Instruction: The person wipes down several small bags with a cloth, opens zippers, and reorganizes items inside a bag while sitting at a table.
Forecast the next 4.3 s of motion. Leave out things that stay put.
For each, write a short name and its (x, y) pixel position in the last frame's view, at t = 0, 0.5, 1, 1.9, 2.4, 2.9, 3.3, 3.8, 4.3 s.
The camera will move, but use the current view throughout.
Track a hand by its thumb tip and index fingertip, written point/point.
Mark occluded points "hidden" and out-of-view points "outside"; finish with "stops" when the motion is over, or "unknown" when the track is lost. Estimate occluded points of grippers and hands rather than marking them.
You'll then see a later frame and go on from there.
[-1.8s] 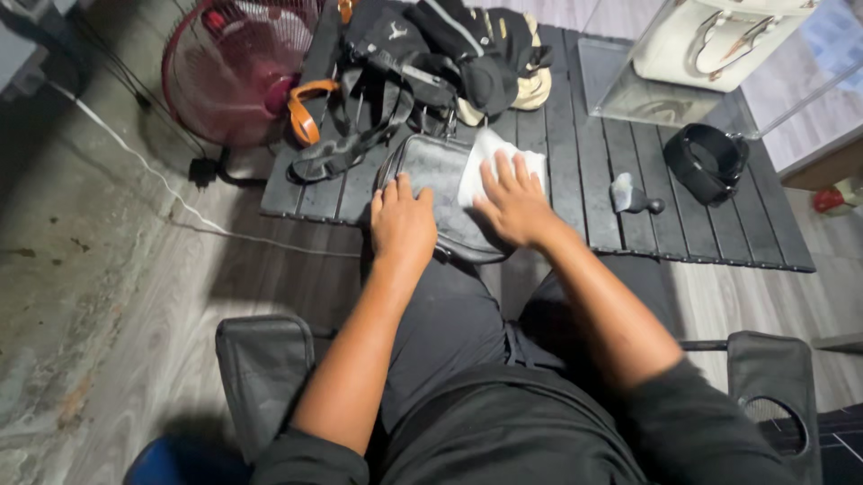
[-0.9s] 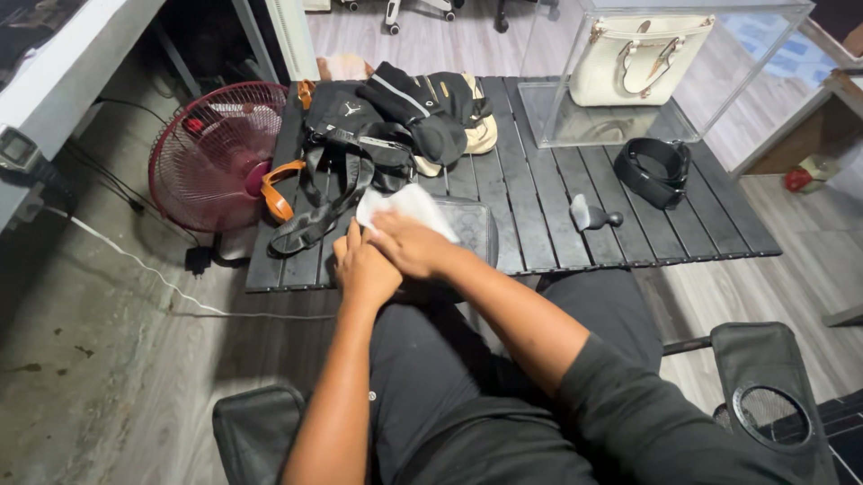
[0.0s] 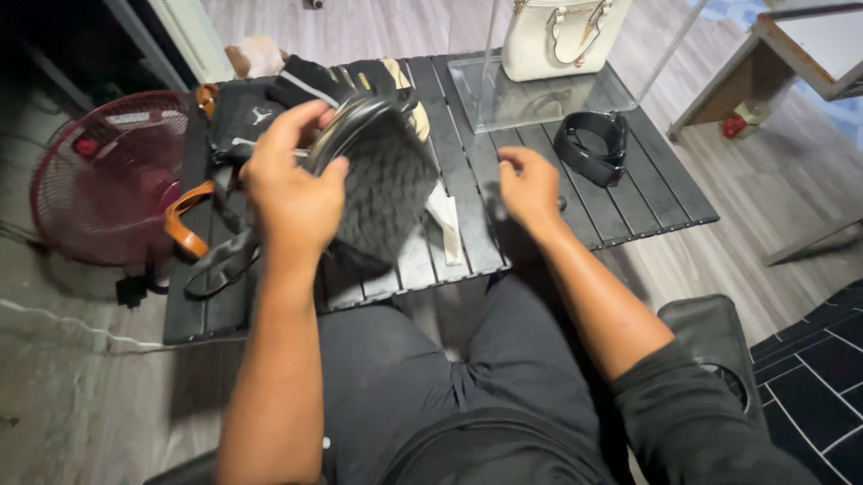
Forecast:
black leather zip pouch: (375, 182) (429, 123) (433, 111) (437, 147) (433, 151) (417, 153) (418, 148) (423, 142) (427, 145)
coiled black strap: (591, 145) (587, 146) (591, 73) (413, 57) (385, 81) (412, 73) (422, 81) hidden hidden
left hand: (340, 163)/(319, 111) (419, 101)/(423, 86) (426, 102)/(421, 82) (436, 130)/(423, 106) (417, 86)/(352, 44) (405, 117)/(425, 48) (438, 102)/(427, 58) (452, 120)/(416, 91) (448, 140)/(414, 132)
right hand: (503, 161)/(502, 150) (563, 174)/(599, 161) (576, 101)/(593, 64) (438, 88)/(446, 66) (425, 117)/(428, 96) (438, 137)/(465, 65) (436, 128)/(451, 69) (449, 162)/(464, 133) (447, 142)/(456, 110)

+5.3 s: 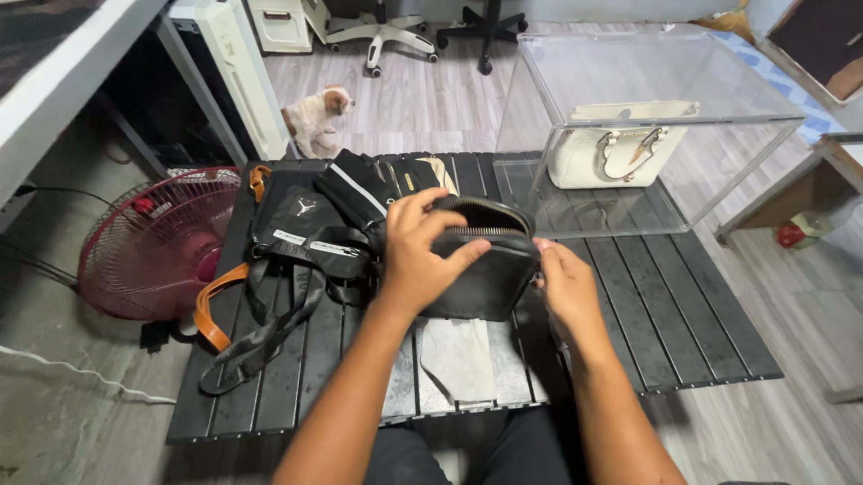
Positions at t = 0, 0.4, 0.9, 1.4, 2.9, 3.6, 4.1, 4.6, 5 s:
black leather zip pouch: (479, 265) (475, 266) (453, 273) (480, 264) (463, 261) (462, 264) (470, 267) (465, 263) (583, 226)
left hand: (485, 246)/(459, 224) (475, 252)/(417, 197) (408, 273)/(404, 240) (397, 262)/(403, 251) (546, 270)/(556, 229) (539, 221)/(546, 201) (429, 195)/(431, 150) (382, 248)/(374, 235) (460, 271)/(444, 242)
right hand: (548, 241)/(533, 238) (550, 237)/(556, 233) (427, 243)/(430, 209) (428, 248)/(416, 220) (534, 264)/(540, 248) (516, 279)/(557, 204) (488, 266)/(512, 228) (489, 301)/(515, 238) (577, 272)/(600, 246)

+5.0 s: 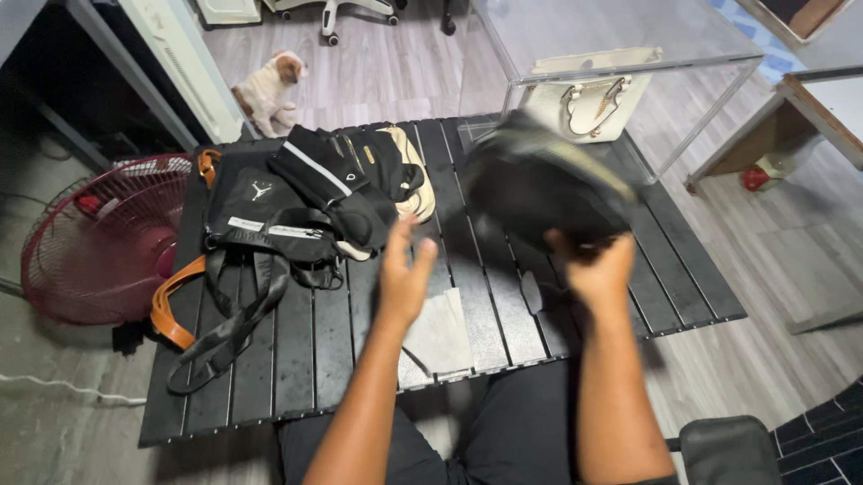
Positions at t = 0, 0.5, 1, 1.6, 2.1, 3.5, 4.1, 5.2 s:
black leather zip pouch: (550, 186) (563, 148) (538, 142) (503, 145) (499, 147) (496, 147) (502, 135) (502, 135)
black bag with orange trim and strap: (174, 302) (174, 302) (174, 302) (174, 302) (174, 302) (174, 302) (181, 271) (174, 151)
black Jordan logo bag: (263, 205) (263, 205) (263, 205) (263, 205) (263, 205) (263, 205) (250, 215) (323, 209)
black bag with gray stripe: (332, 185) (332, 185) (332, 185) (332, 185) (332, 185) (332, 185) (286, 176) (357, 173)
left hand: (429, 243)/(412, 215) (504, 241)/(500, 197) (506, 236)/(491, 203) (506, 239)/(491, 208) (505, 240)/(491, 205) (504, 245)/(493, 214) (206, 220)/(198, 213) (164, 158)/(102, 128)
right hand: (547, 233)/(569, 205) (582, 201)/(612, 187) (533, 163)/(563, 142) (487, 172)/(523, 129) (496, 207)/(498, 163) (490, 198)/(527, 141) (338, 247)/(311, 214) (356, 230)/(338, 189)

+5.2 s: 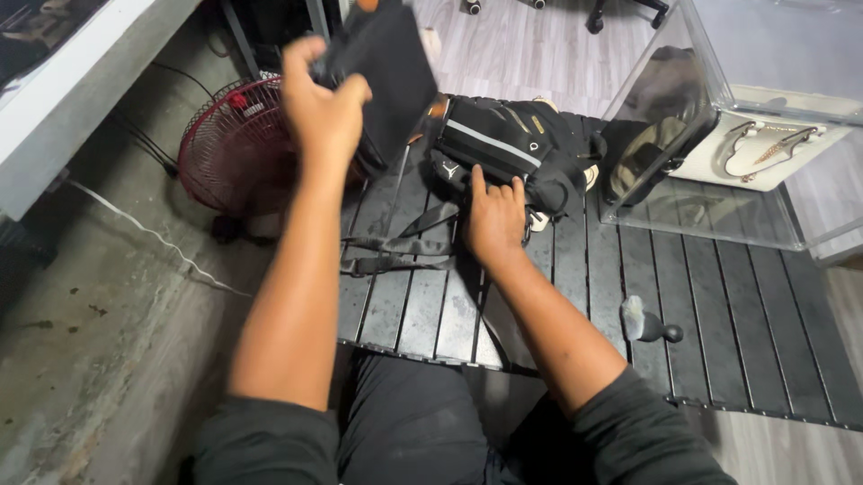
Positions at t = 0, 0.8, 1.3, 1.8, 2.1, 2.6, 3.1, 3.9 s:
black bag with orange trim and strap: (382, 84) (539, 292) (542, 328) (529, 323) (524, 320) (520, 324) (538, 321) (535, 327)
small black-handled brush: (647, 323) (647, 323) (656, 337) (601, 343) (528, 335) (583, 301) (527, 353) (512, 333)
black Jordan logo bag: (456, 178) (457, 218) stops
left hand: (361, 87)/(322, 45) (512, 368)/(515, 367) (509, 348)/(489, 300) (520, 362)/(493, 303) (519, 365)/(490, 298) (523, 364)/(491, 296) (515, 363)/(513, 314) (517, 368)/(499, 311)
right hand: (479, 208)/(479, 164) (545, 331)/(556, 310) (634, 329)/(685, 319) (600, 344)/(609, 333) (510, 332)/(526, 322) (571, 287)/(584, 288) (526, 344)/(539, 333) (502, 328)/(513, 312)

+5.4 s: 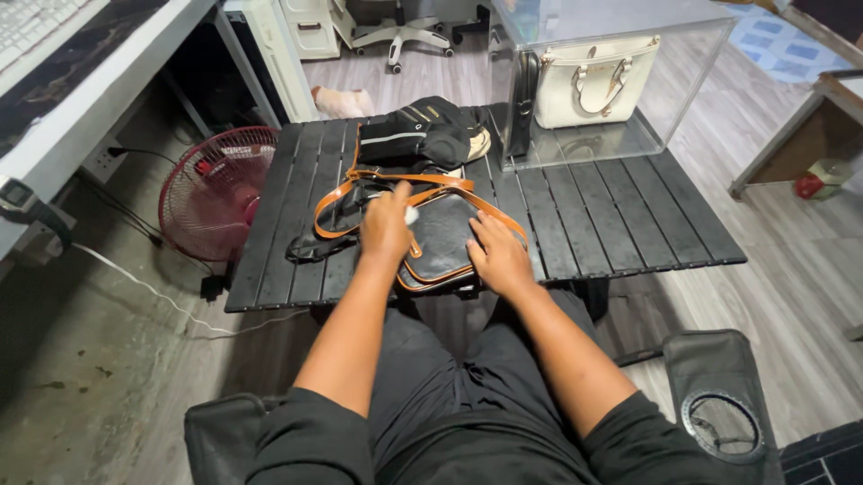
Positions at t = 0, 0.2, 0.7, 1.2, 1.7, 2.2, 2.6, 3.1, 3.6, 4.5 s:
black bag with orange trim and strap: (445, 242) (437, 246) (446, 247) (443, 249) (442, 250) (445, 249) (453, 254) (462, 245) (455, 250) hidden
small black-handled brush: (407, 214) (459, 253) (429, 227) (406, 220) (400, 221) (413, 217) (409, 230) (410, 222) (413, 225) (399, 228)
left hand: (402, 225)/(405, 194) (459, 262)/(463, 233) (423, 241)/(427, 208) (398, 220)/(401, 201) (397, 226)/(395, 203) (406, 225)/(415, 200) (408, 242)/(400, 216) (411, 234)/(401, 210) (407, 231)/(405, 206) (392, 234)/(394, 208)
right hand: (469, 244)/(472, 220) (476, 249)/(475, 227) (477, 249)/(476, 228) (470, 257)/(474, 236) (469, 258)/(474, 238) (481, 250)/(489, 245) (474, 218)/(486, 190) (616, 186)/(589, 180) (478, 213)/(504, 187) unknown

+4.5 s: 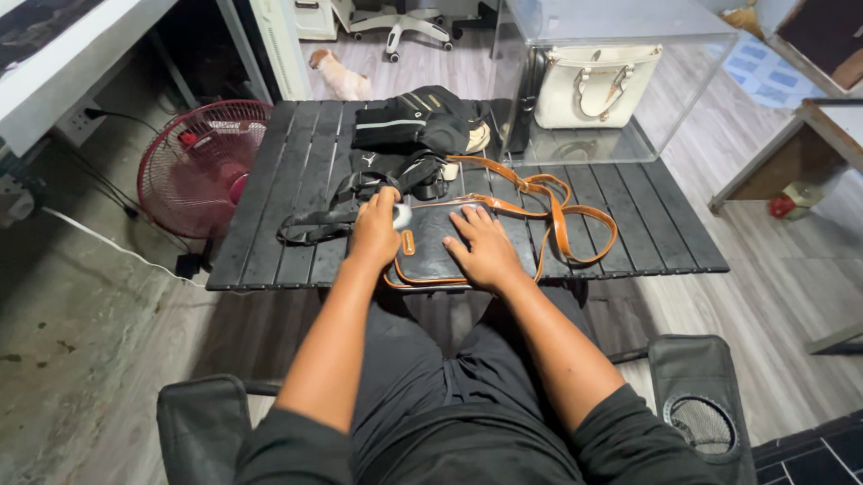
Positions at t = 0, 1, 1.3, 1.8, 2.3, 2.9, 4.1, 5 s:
small black-handled brush: (399, 216) (410, 212) (411, 260) (413, 282) (417, 293) (422, 305) (457, 205) (448, 219)
left hand: (391, 221)/(395, 195) (402, 223)/(404, 196) (393, 258)/(403, 240) (400, 283)/(412, 261) (396, 270)/(408, 244) (418, 301)/(431, 272) (448, 215)/(458, 193) (428, 238)/(433, 220)

